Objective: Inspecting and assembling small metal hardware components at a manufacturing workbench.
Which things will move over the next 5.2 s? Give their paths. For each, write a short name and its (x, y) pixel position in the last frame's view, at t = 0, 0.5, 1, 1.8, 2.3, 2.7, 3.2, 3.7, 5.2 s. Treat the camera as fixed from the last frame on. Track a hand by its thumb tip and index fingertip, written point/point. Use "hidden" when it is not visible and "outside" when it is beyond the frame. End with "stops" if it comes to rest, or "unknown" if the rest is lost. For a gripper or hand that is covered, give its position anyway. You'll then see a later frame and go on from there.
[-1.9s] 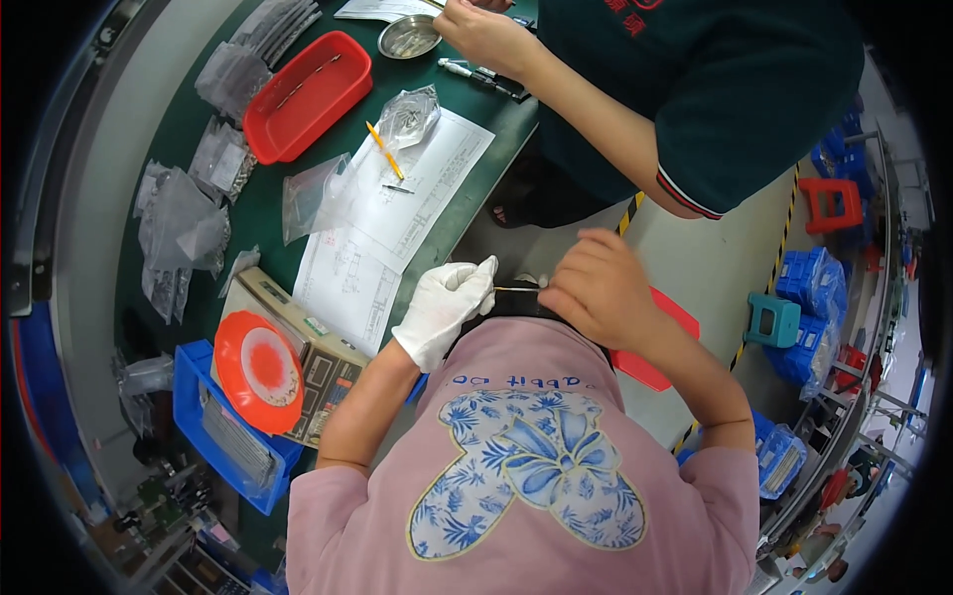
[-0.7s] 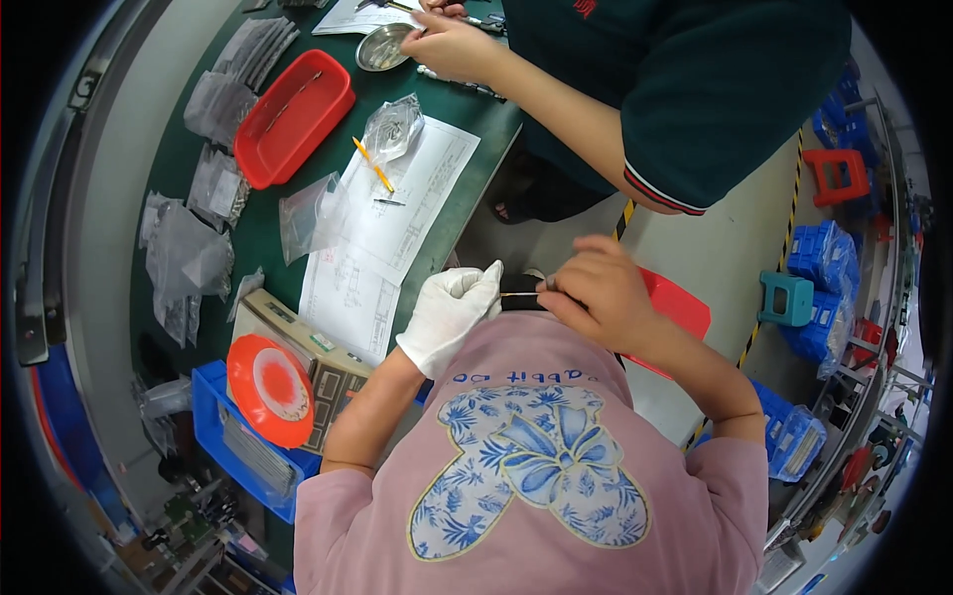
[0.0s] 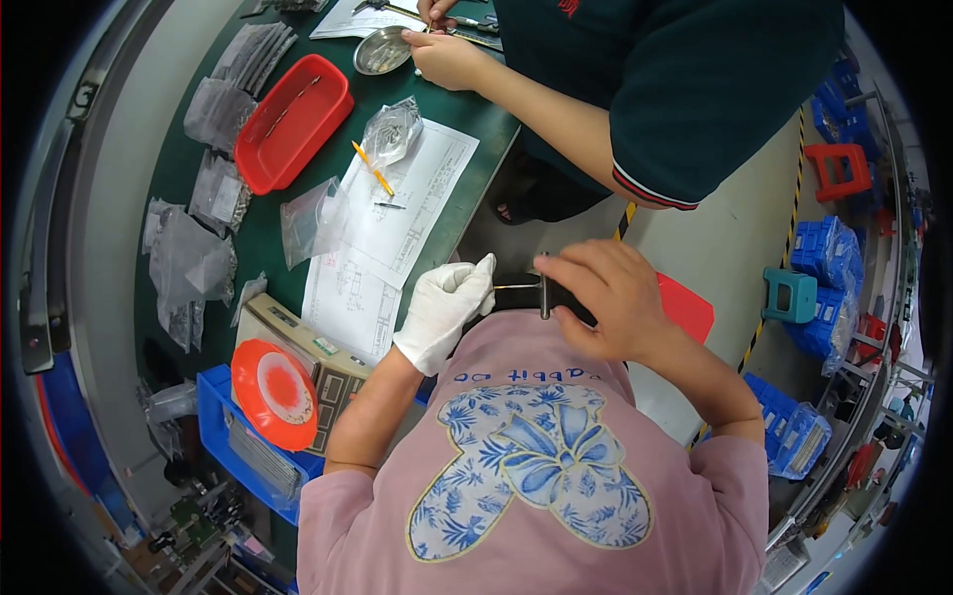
T-handle metal tap tool: (542, 287) (549, 299) (557, 308) (557, 311) (548, 298) (540, 297) (535, 299) (530, 297) (516, 292)
small metal part: (493, 287) (497, 297) (504, 307) (506, 310) (500, 299) (491, 298) (486, 300) (485, 303) (476, 296)
left hand: (491, 261)/(486, 307) (492, 268)/(487, 315) (499, 277)/(493, 326) (499, 280)/(493, 329) (500, 279)/(484, 316) (482, 270)/(476, 317) (471, 279)/(481, 309) (479, 292)/(476, 316) (458, 262)/(467, 306)
right hand: (563, 303)/(549, 256) (565, 295)/(566, 277) (564, 298)/(547, 269) (563, 314)/(563, 305) (557, 294)/(544, 306) (544, 311)/(539, 301) (540, 312)/(535, 298) (539, 306)/(531, 293) (529, 300)/(516, 288)

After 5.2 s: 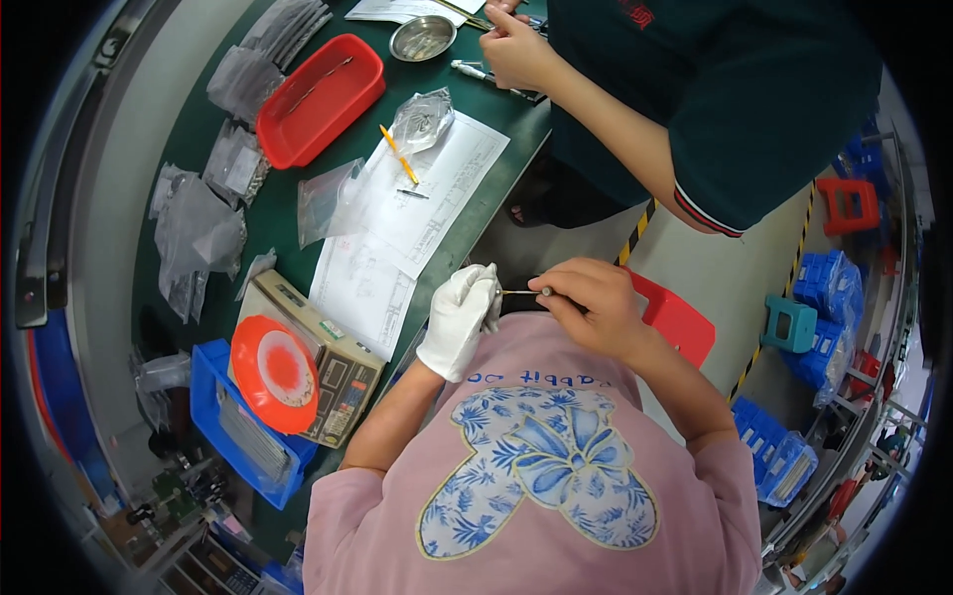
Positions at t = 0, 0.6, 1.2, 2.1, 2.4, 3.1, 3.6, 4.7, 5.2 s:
T-handle metal tap tool: (539, 292) (529, 298) (526, 299) (522, 295) (523, 290) (519, 296) (523, 295) (559, 276) (579, 283)
left hand: (485, 256)/(488, 301) (487, 274)/(485, 315) (486, 275)/(493, 307) (476, 279)/(474, 317) (473, 273)/(474, 313) (477, 275)/(483, 315) (478, 276)/(477, 309) (373, 285)/(372, 294) (307, 142)/(305, 154)
right hand: (551, 301)/(541, 287) (550, 298)/(535, 292) (542, 297)/(528, 290) (535, 285)/(520, 266) (536, 301)/(517, 285) (542, 291)/(525, 293) (541, 296)/(527, 294) (580, 278)/(567, 270) (581, 286)/(569, 276)

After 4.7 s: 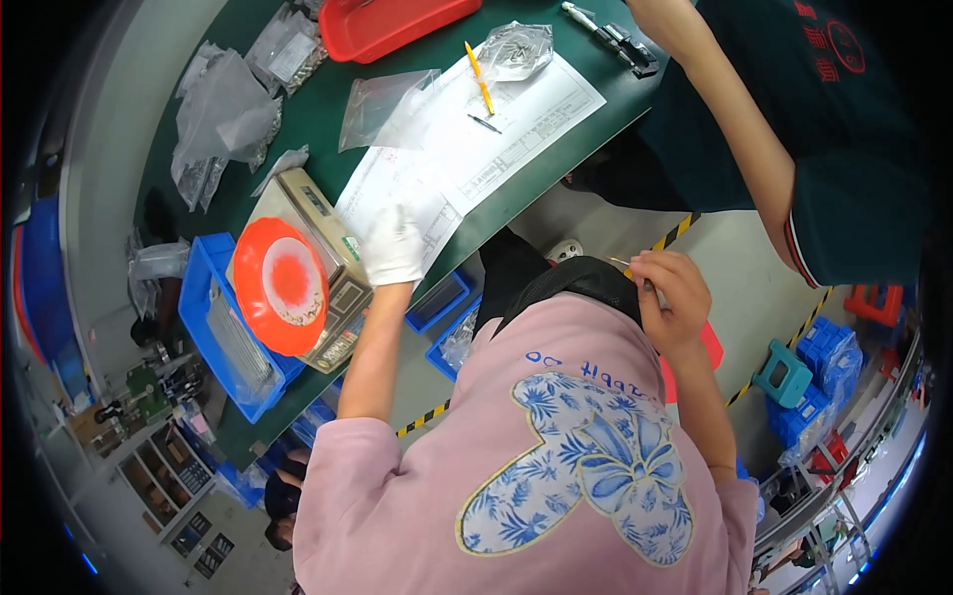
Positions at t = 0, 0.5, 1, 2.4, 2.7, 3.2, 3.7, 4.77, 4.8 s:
T-handle metal tap tool: (628, 268) (642, 280) (649, 286) (658, 270) (664, 294) (662, 295) (656, 288) (640, 295) (637, 294)
small metal part: hidden hidden hidden (600, 229) (617, 256) (613, 254) (610, 251) hidden hidden
left hand: (412, 210)/(407, 220) (377, 39)/(370, 53) (523, 71)/(519, 70) (592, 205)/(600, 213) (617, 235)/(620, 245) (610, 237)/(614, 240) (606, 236)/(611, 237) unknown
right hand: (647, 277)/(641, 266) (642, 283)/(636, 271) (652, 291)/(651, 274) (668, 284)/(673, 273) (672, 303)/(679, 296) (667, 301)/(675, 295) (664, 295)/(672, 283) (641, 313)/(654, 278) (640, 312)/(652, 281)

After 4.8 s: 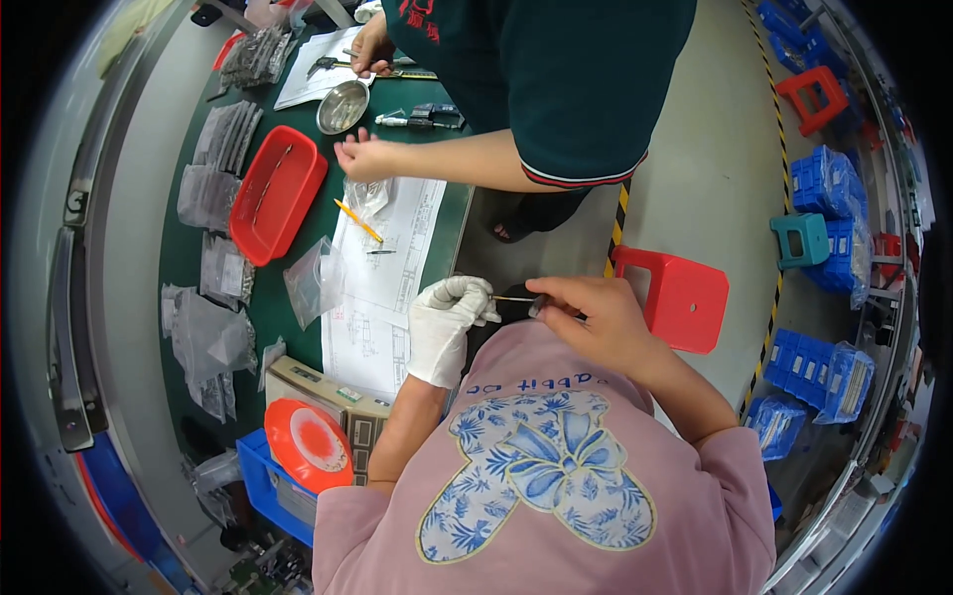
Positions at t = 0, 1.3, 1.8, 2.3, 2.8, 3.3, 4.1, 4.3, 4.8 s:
T-handle metal tap tool: (532, 303) (546, 301) (547, 306) (546, 302) (541, 307) (550, 316) (553, 318) (543, 314) (554, 316)
right hand: (546, 315)/(536, 285) (540, 312)/(554, 318) (556, 297)/(541, 274) (553, 318)/(553, 306) (564, 306)/(542, 280) (548, 311)/(542, 269) (558, 318)/(549, 277) (557, 301)/(548, 261) (550, 313)/(544, 277)

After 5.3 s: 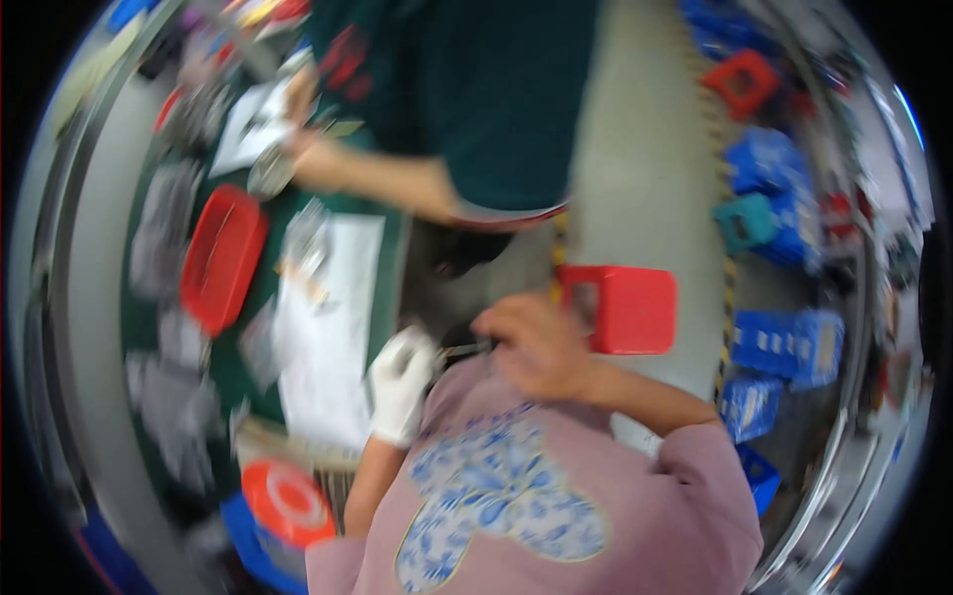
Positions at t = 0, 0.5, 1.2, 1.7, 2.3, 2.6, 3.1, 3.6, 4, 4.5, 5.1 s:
T-handle metal tap tool: (479, 347) (515, 347) (528, 330) (515, 340) (508, 339) (499, 336) (474, 337) (473, 359) (462, 357) (454, 361) (462, 353)
left hand: (425, 353)/(429, 368) (452, 306)/(451, 319) (472, 286)/(464, 306) (463, 309)/(458, 317) (465, 330)/(470, 343) (455, 339)/(462, 351) (429, 340)/(440, 355) (425, 347)/(437, 366) (414, 364)/(423, 377) (415, 371)/(425, 382) (417, 355)/(426, 373)
right hand: (498, 358)/(483, 325) (518, 353)/(517, 324) (524, 343)/(530, 314) (519, 349)/(518, 320) (517, 336)/(502, 299) (505, 354)/(488, 324) (494, 350)/(470, 318) (488, 349)/(451, 341) (468, 350)/(445, 320) (464, 364)/(443, 341) (489, 335)/(468, 324)

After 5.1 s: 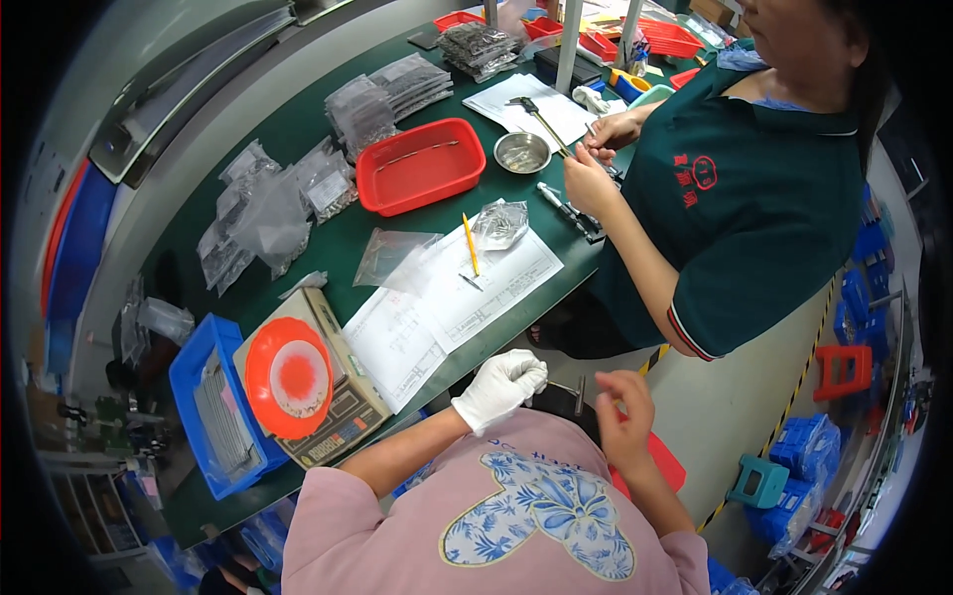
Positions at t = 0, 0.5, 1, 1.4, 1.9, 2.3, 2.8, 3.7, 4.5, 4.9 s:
T-handle metal tap tool: (576, 394) (575, 392) (564, 385) (564, 386) (554, 392) (561, 384) (565, 385) (560, 386) (543, 392) (544, 391)
small metal part: (546, 381) (546, 378) (536, 375) (529, 372) (515, 377) (526, 372) (532, 376) (525, 376) (513, 378) (504, 378)
left hand: (543, 370)/(537, 386) (544, 364)/(536, 379) (539, 352)/(527, 385) (526, 358)/(515, 385) (524, 350)/(519, 383) (523, 359)/(521, 380) (528, 362)/(524, 386) (522, 366)/(518, 387) (515, 353)/(506, 383) (510, 354)/(506, 388)
right hand: (601, 397)/(600, 380) (577, 402)/(575, 392) (564, 394)/(563, 381) (566, 395)/(565, 382) (557, 401)/(554, 390) (562, 392)/(559, 382) (565, 394)/(562, 383) (555, 395)/(554, 383) stops

